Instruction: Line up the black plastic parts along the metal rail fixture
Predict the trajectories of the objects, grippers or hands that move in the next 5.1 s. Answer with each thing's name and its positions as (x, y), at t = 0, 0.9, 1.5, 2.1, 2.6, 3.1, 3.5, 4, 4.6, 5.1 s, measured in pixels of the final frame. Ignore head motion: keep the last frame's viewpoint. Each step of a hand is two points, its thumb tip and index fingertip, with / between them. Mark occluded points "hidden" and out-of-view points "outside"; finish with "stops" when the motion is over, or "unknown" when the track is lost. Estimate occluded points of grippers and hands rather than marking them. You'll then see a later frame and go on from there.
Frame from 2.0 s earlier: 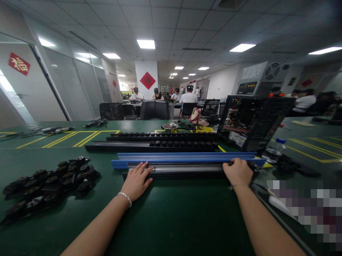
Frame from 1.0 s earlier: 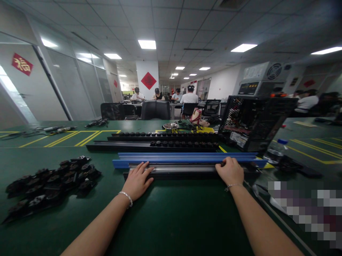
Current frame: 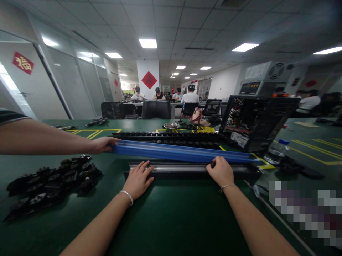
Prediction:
black plastic part: (213, 164) (203, 165) (199, 165) (197, 165) (196, 166) (193, 166) (190, 166) (186, 166) (183, 167) (181, 167)
right hand: (211, 164)/(213, 164) (200, 165)/(203, 165) (196, 165)/(199, 165) (194, 165)/(196, 165) (195, 166)/(194, 165) (192, 167)/(191, 164) (191, 168)/(188, 164) (188, 169)/(185, 162) (186, 170)/(183, 161) (184, 171)/(181, 162)

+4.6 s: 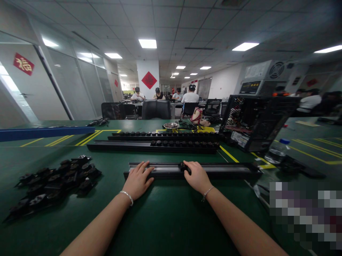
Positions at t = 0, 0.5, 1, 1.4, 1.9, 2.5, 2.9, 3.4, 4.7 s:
black plastic part: (183, 167) (181, 167) (177, 167) (175, 167) (174, 167) (170, 167) (169, 166) (167, 167) (159, 167)
left hand: (152, 178)/(154, 168) (152, 178)/(154, 168) (152, 178)/(154, 168) (152, 178)/(154, 168) (152, 178)/(154, 168) (153, 179)/(155, 169) (154, 182)/(158, 170) (154, 182)/(159, 169) (158, 183)/(165, 168)
right hand: (186, 170)/(183, 162) (184, 172)/(181, 162) (182, 174)/(179, 163) (180, 176)/(178, 165) (180, 176)/(177, 165) (177, 179)/(173, 167) (176, 179)/(173, 167) (173, 180)/(171, 166) (175, 181)/(167, 168)

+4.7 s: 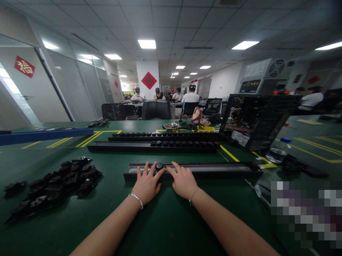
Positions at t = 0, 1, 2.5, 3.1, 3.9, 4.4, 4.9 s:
black plastic part: (159, 167) (154, 167) (144, 167) (139, 166) (135, 166) (131, 165) (128, 165)
left hand: (159, 184)/(165, 168) (163, 179)/(161, 168) (152, 172)/(151, 165) (145, 170)/(146, 166) (141, 170)/(142, 167) (137, 168)/(138, 167) (133, 168)/(135, 167)
right hand: (175, 181)/(167, 168) (175, 181)/(169, 172) (175, 180)/(169, 171) (176, 181)/(170, 172) (174, 178)/(172, 173) stops

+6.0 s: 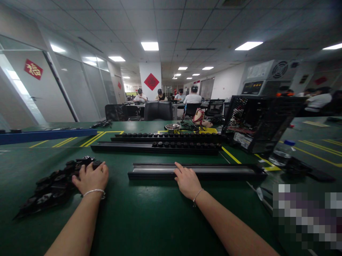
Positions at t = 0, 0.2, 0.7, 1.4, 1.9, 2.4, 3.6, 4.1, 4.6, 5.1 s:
black plastic part: (260, 171) (260, 171) (260, 171) hidden hidden hidden hidden (238, 163) (230, 163) (225, 163)
left hand: (105, 166)/(104, 165) (97, 168)/(91, 167) (139, 167)/(138, 158) (150, 175)/(153, 168) stops
right hand: (177, 178)/(175, 174) (177, 178)/(175, 174) (176, 179)/(174, 174) (244, 165)/(254, 163) (245, 165)/(252, 163) (247, 164)/(253, 160) (237, 164)/(245, 162) (231, 163)/(239, 161) (225, 163)/(231, 161) (222, 164)/(226, 162)

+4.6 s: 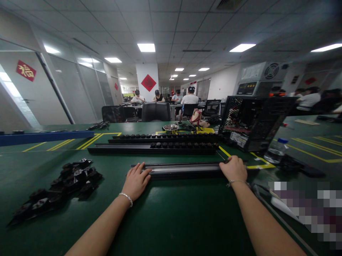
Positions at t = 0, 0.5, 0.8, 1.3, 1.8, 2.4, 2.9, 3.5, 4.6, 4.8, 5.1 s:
black plastic part: (227, 161) (222, 161) (220, 162) (215, 163) (210, 163) (204, 163) (201, 164) (195, 164) (190, 166) stops
right hand: (222, 162)/(228, 160) (220, 163)/(223, 161) (217, 163)/(220, 161) (212, 163)/(217, 161) (207, 163)/(212, 161) (200, 164)/(205, 162) (197, 164)/(202, 163) (193, 165)/(198, 163) (189, 168)/(193, 164) stops

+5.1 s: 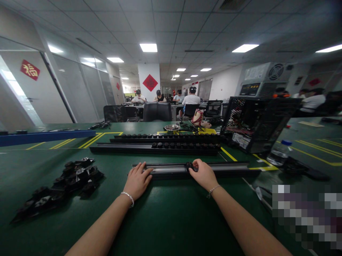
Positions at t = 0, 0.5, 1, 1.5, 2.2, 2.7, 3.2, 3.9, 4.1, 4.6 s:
black plastic part: (190, 166) (186, 167) (184, 167) (180, 167) (175, 167) (170, 168) (166, 168) (164, 167) (163, 167) (160, 168)
left hand: (150, 175)/(153, 169) (150, 176)/(152, 169) (150, 175)/(152, 169) (150, 175)/(153, 169) (152, 177)/(154, 168) (155, 181)/(159, 171) (155, 182)/(160, 171) (155, 184)/(161, 171) stops
right hand: (191, 168)/(193, 166) (190, 169)/(190, 166) (188, 171)/(188, 167) (185, 174)/(185, 170) (181, 178)/(181, 176) (177, 184)/(175, 179) (174, 187)/(174, 187) (172, 189)/(171, 186) (172, 188)/(170, 186) (170, 188)/(168, 182)

